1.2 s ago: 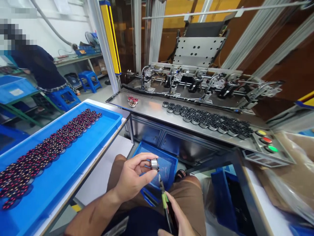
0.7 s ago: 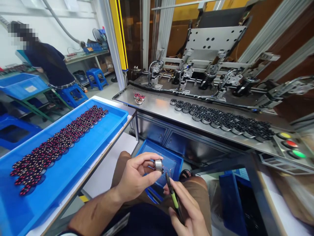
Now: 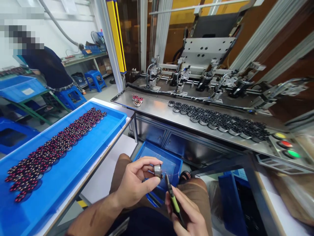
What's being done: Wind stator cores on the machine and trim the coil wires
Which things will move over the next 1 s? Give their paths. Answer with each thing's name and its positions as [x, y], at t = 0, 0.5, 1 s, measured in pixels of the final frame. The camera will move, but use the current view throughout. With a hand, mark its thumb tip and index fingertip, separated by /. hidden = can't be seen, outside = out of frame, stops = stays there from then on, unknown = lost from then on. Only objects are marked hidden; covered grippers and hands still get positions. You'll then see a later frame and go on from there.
wound stator core: [158, 170] [157, 176] [158, 177]
left hand: [160, 179]/[160, 164] [158, 177]/[160, 171] [159, 180]/[160, 173]

